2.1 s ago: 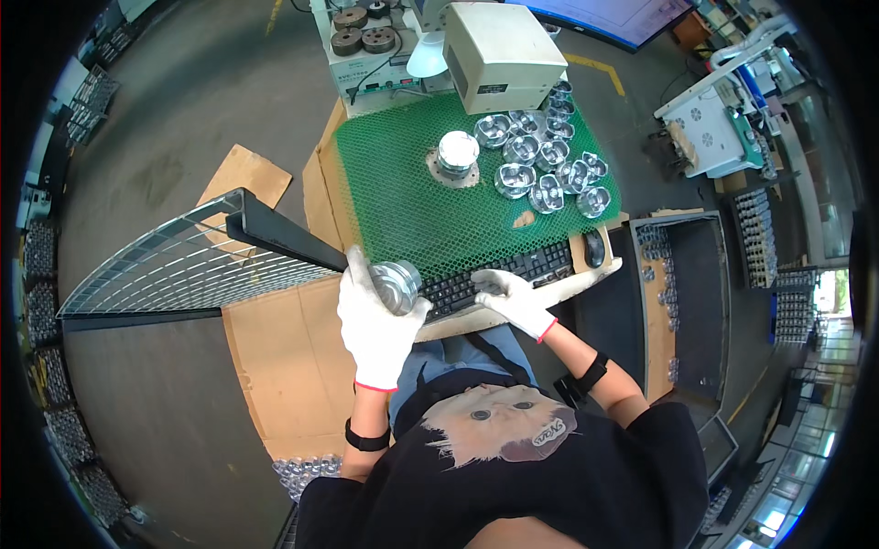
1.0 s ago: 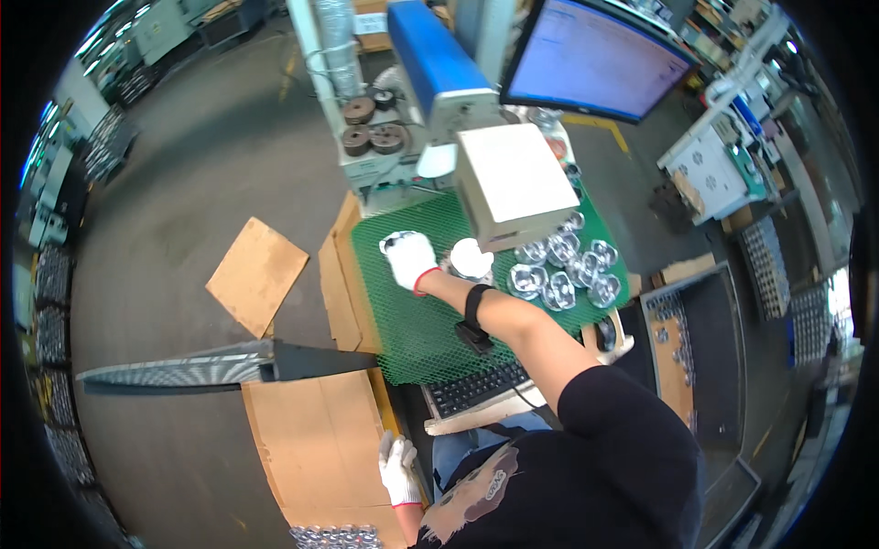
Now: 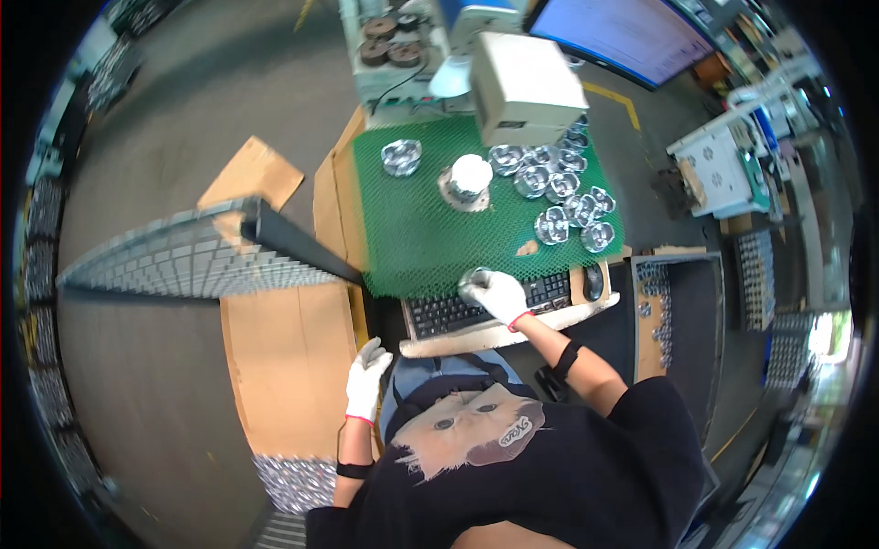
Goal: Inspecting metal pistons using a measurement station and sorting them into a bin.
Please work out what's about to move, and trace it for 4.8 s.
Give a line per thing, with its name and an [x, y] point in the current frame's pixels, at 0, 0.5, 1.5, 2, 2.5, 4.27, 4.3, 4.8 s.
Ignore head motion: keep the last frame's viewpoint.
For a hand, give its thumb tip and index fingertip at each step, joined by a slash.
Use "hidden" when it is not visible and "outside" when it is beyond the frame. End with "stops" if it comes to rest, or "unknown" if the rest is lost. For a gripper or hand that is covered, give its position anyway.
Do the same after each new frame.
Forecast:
silver metal piston: [470, 176] [470, 176] [419, 252] [393, 292] [372, 365] [377, 317] [379, 315] [390, 310]
silver metal piston: [477, 285] [347, 313] [517, 289] [460, 191] [463, 184] [474, 178] stops
left hand: [387, 356]/[374, 340] [373, 330]/[348, 301] [462, 214]/[449, 192] [413, 316]/[376, 287] [389, 377]/[351, 352] [394, 340]/[338, 285] [397, 338]/[340, 278] [403, 325]/[358, 260]
right hand: [466, 289]/[472, 284] [391, 280]/[370, 290] [523, 284]/[502, 285] [470, 173]/[462, 180] [451, 189]/[455, 171] [475, 292]/[481, 266] [477, 311]/[483, 285] [477, 315]/[481, 292]

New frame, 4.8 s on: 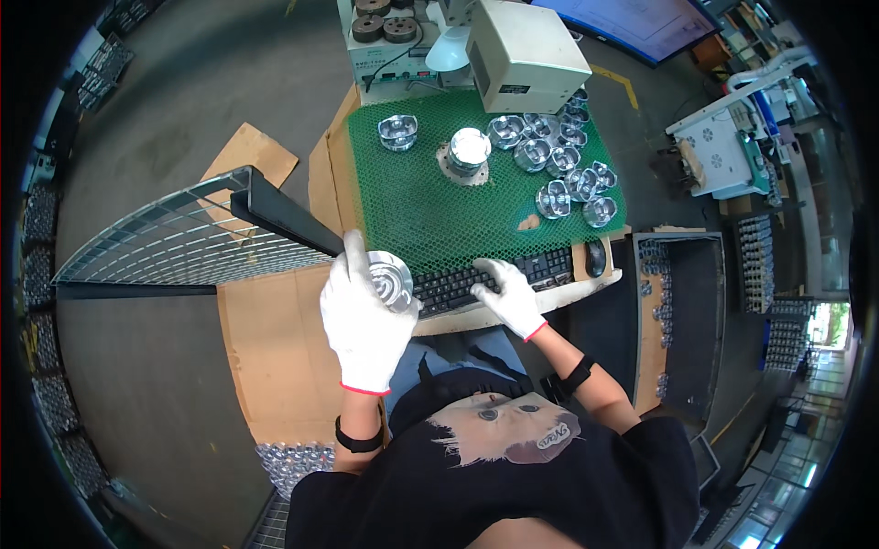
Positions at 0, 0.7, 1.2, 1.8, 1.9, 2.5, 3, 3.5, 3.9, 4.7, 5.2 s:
silver metal piston: [386, 281] [405, 240] [397, 167] stops
silver metal piston: [468, 150] [468, 150] [468, 150] [468, 150] [468, 150] [468, 150] [468, 150] [450, 175] [432, 201] [407, 276] [371, 274]
silver metal piston: [554, 199] [554, 199] [554, 199] [551, 197] [535, 210] [360, 265] [453, 267] [544, 248] [508, 213] [448, 161] [455, 147]
left hand: [400, 299]/[350, 233] [367, 300]/[380, 295] [368, 321]/[376, 317] [463, 259]/[459, 248] [425, 282]/[423, 272] [393, 291]/[363, 261] [464, 306]/[433, 271] [446, 170]/[447, 161] [444, 236]/[404, 198] [426, 305]/[380, 268] [394, 303]/[339, 256]
right hand: [477, 288]/[480, 264] [419, 235]/[416, 223] [411, 201]/[416, 189] [533, 197]/[539, 200] [521, 210]/[526, 215] [402, 231]/[383, 235] [449, 294]/[432, 244] [553, 235]/[534, 239] [472, 164]/[472, 158] [465, 139]/[455, 142] [446, 149]/[453, 129]

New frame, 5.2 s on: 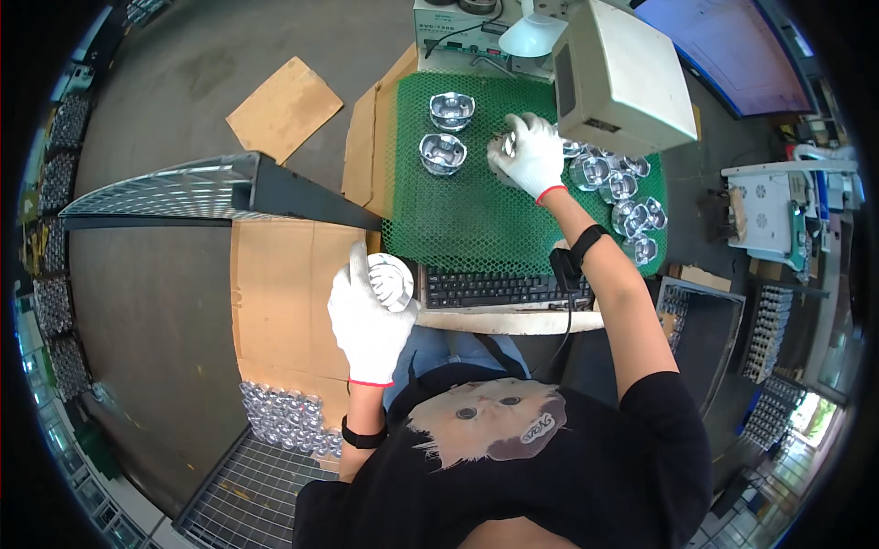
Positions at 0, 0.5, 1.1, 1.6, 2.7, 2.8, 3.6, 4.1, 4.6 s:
silver metal piston: [387, 283] [420, 301] [442, 246] [434, 197] stops
silver metal piston: [511, 147] [529, 154] [529, 154] [529, 154] [529, 154] [529, 154] [529, 154] [474, 211] [419, 269]
silver metal piston: [640, 250] [640, 250] [640, 250] [640, 250] [404, 254] [400, 257] [516, 282] [570, 272] [502, 160]
left hand: [406, 304]/[358, 246] [430, 325]/[402, 260] [398, 265]/[425, 271] [398, 296]/[406, 297] [415, 290]/[402, 247] [407, 286]/[390, 243] [510, 319]/[508, 305] [522, 175]/[512, 150] [431, 298]/[398, 250]
right hand: [500, 145]/[513, 125] [515, 281]/[527, 255] [455, 241]/[454, 221] [489, 235]/[494, 225] [456, 227]/[427, 225] [446, 229]/[416, 225] [510, 283]/[496, 255] [589, 250]/[568, 247] [512, 145]/[498, 144]

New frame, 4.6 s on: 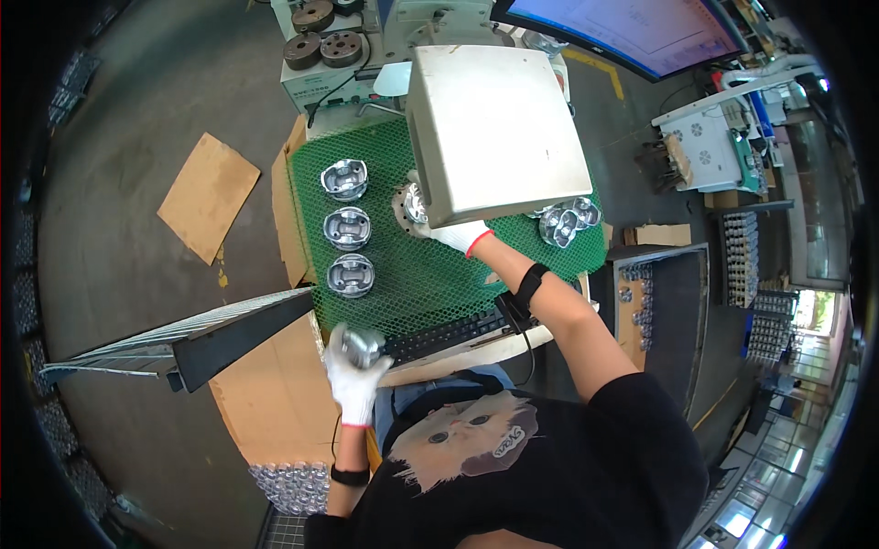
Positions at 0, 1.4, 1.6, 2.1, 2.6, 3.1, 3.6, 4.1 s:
silver metal piston: [361, 346] [367, 375] [399, 384] [403, 280] stops
silver metal piston: [558, 226] [558, 226] [558, 226] [558, 226] [555, 225] [500, 315] [360, 368] [406, 351]
left hand: [384, 362]/[339, 327] [380, 381]/[343, 341] [400, 382]/[394, 349] [359, 346]/[367, 333] [379, 332]/[382, 327] [361, 368]/[362, 354] [381, 388]/[330, 351] [409, 358]/[379, 320]
right hand: [424, 184]/[411, 186] [432, 358]/[433, 329] [423, 389]/[412, 356] [408, 273]/[409, 258] [557, 245]/[555, 238] [508, 294]/[500, 297] [393, 346]/[368, 333] [425, 340]/[412, 319]

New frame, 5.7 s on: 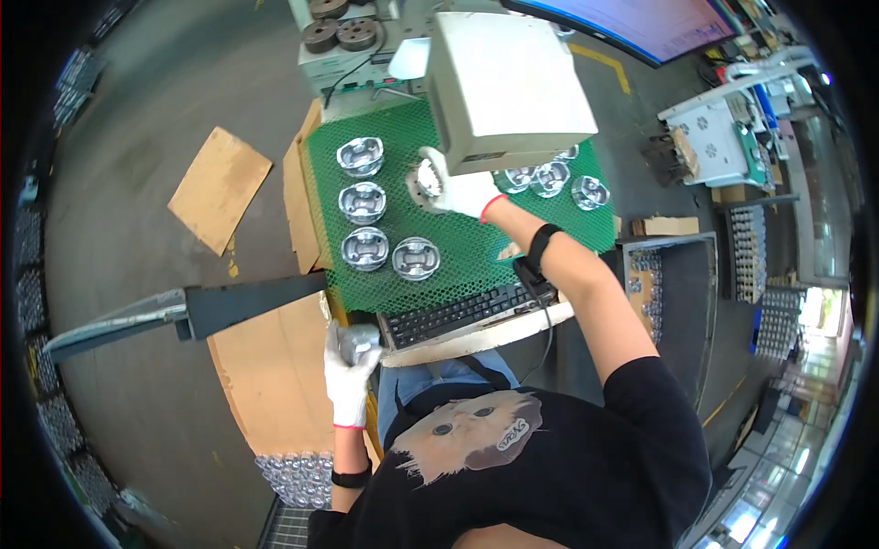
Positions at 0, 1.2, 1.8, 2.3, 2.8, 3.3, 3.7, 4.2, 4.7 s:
silver metal piston: [360, 156] [360, 156] [360, 156] [360, 156] [356, 317] [367, 437] [384, 508] [347, 451] [328, 427]
silver metal piston: [363, 202] [363, 202] [363, 202] [382, 194] [345, 222] [399, 432] [404, 496] [360, 443] [344, 422]
silver metal piston: [365, 248] [365, 248] [365, 248] [371, 267] [481, 298] [439, 370] [336, 433] [265, 430] [254, 430]
silver metal piston: [415, 258] [415, 258] [424, 251] [416, 257] [520, 297] [474, 340] [336, 395] [263, 418] [271, 424]
silver metal piston: [358, 343] [420, 349] [382, 290] [398, 303] [501, 336] [475, 389] [362, 436] [281, 434] [268, 434]
silver metal piston: [431, 178] [455, 180] stops
left hand: [373, 351]/[332, 326] [392, 332]/[429, 336] [362, 285]/[385, 286] [381, 206]/[384, 177] [347, 199]/[352, 187] [388, 430]/[382, 425] [401, 493]/[395, 493] [361, 443]/[357, 442] [339, 422]/[339, 419]
right hand: [425, 190]/[424, 168] [433, 332]/[431, 320] [390, 284]/[386, 248] [390, 286]/[387, 274] [492, 323]/[486, 310] [466, 371]/[462, 363] [353, 429]/[347, 421] [275, 426]/[270, 424] [278, 422]/[266, 425]

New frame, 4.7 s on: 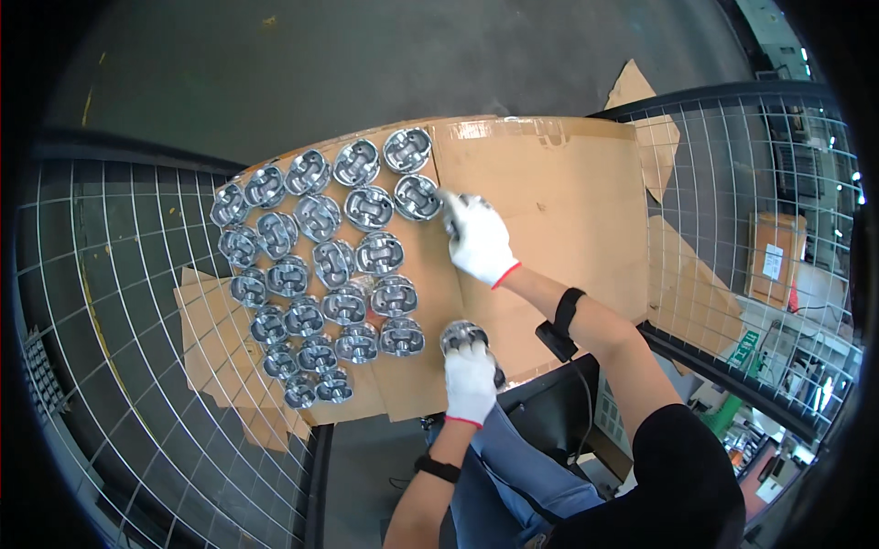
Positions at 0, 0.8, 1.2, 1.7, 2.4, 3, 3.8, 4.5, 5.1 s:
silver metal piston: [464, 340] [444, 283] hidden hidden hidden hidden hidden hidden hidden
silver metal piston: [490, 373] [452, 324] hidden hidden hidden hidden hidden hidden hidden
silver metal piston: [464, 217] [435, 240] hidden hidden hidden hidden hidden hidden hidden
bunch of three silver pistons: hidden hidden hidden hidden hidden [572, 488] [568, 491] [535, 508] [537, 516]
bunch of three silver pistons: hidden hidden hidden hidden [511, 536] [511, 536] [507, 538] [506, 534] [496, 517]
left hand: [488, 364]/[487, 358] [518, 436]/[511, 404] [439, 527]/[443, 502] outside [569, 542]/[570, 537] [572, 488]/[566, 488] [567, 491]/[559, 492] [532, 508]/[534, 510] [539, 517]/[538, 516]
right hand: [459, 230]/[445, 196] [519, 432]/[523, 415] [514, 525]/[516, 516] outside outside [506, 522]/[498, 524] [505, 531]/[502, 534] [501, 529]/[499, 530] [494, 510]/[494, 510]

